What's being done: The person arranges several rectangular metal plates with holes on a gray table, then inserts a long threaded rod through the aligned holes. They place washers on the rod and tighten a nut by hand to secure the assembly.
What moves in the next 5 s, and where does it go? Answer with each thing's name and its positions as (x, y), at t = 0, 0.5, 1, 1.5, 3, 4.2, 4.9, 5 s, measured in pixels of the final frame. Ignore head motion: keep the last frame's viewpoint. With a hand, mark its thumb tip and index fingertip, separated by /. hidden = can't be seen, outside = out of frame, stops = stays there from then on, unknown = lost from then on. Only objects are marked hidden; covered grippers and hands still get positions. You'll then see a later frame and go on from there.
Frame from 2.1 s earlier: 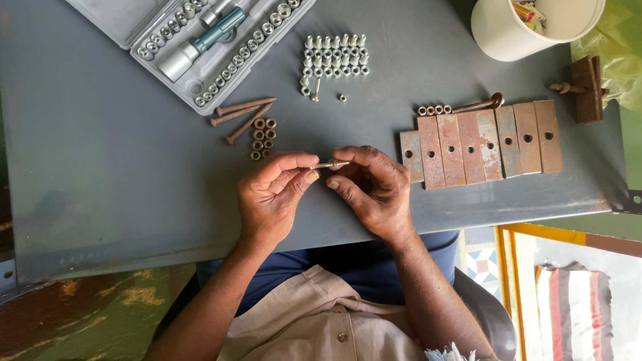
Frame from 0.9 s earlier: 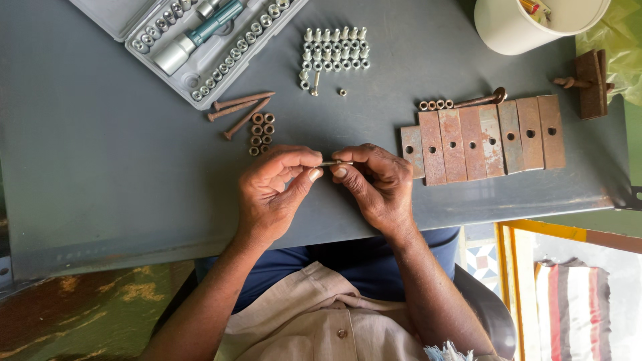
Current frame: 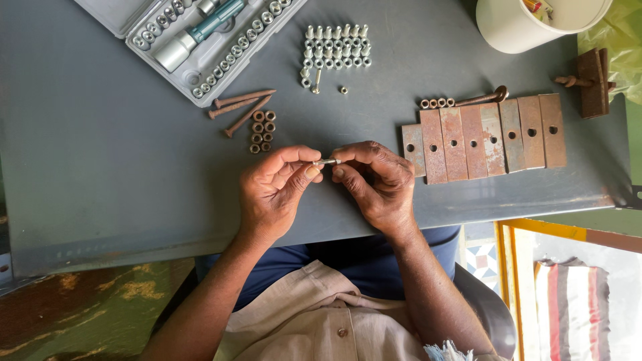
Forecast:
right hand: (336, 168)/(339, 153) (344, 160)/(336, 169) (335, 171)/(338, 156) (337, 167)/(336, 166) (332, 172)/(337, 155) (330, 168)/(333, 155) (336, 171)/(337, 147) (329, 172)/(333, 152)

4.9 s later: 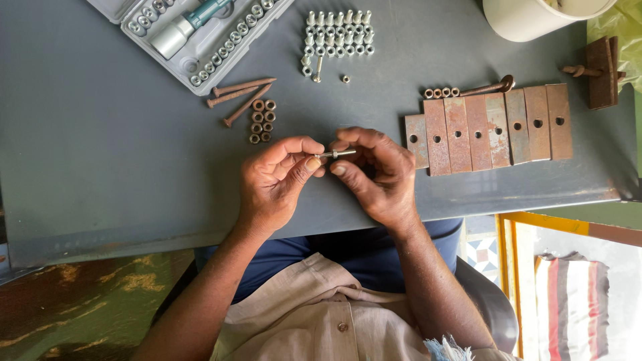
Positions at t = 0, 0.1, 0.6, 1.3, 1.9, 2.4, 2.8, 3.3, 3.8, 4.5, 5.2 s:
right hand: (338, 164)/(340, 140) (331, 165)/(336, 144) (340, 155)/(338, 163) (330, 161)/(333, 150) (336, 162)/(338, 141) (333, 158)/(336, 147) (341, 151)/(340, 161) (330, 162)/(338, 148) (333, 157)/(336, 157) (328, 163)/(335, 150) (342, 157)/(344, 144)

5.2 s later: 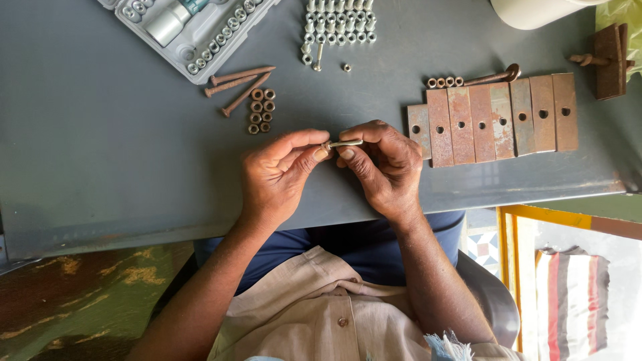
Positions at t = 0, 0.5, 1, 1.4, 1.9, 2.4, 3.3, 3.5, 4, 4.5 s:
silver bolt with nut threaded on: (343, 143) (327, 149) (322, 147) (317, 138) stops
long silver bolt: (319, 57) (319, 57) (319, 57) (319, 57) (319, 57) (319, 57) (334, 126) (321, 137) (307, 131) (305, 140)
left hand: (320, 150)/(324, 134) (298, 152)/(318, 125) (297, 154)/(319, 125) (297, 153)/(318, 123) (291, 156)/(308, 109) (285, 154)/(297, 114) (318, 159)/(309, 128) (315, 157)/(311, 137) (298, 150)/(298, 132) (295, 152)/(297, 129)
right hand: (343, 150)/(346, 137) (332, 155)/(331, 144) (328, 163)/(329, 143) (333, 160)/(329, 141) (355, 140)/(353, 127) (365, 111)/(366, 94) (349, 123)/(341, 114) (335, 140)/(328, 129) (363, 82)/(360, 51) (353, 111)/(356, 105)

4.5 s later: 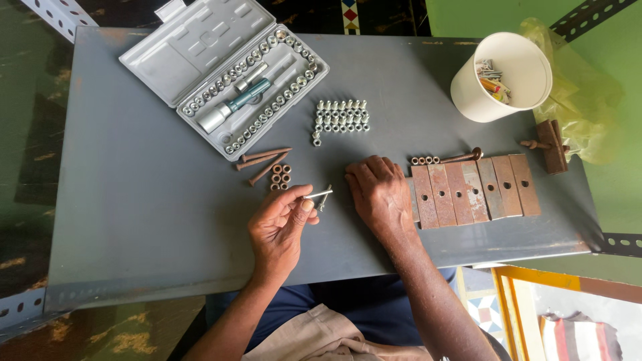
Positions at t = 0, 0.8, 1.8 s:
small silver nut: (346, 145) (346, 145) (363, 195)
right hand: (349, 175)/(352, 171) (364, 212)/(367, 202) (363, 199)/(362, 191)

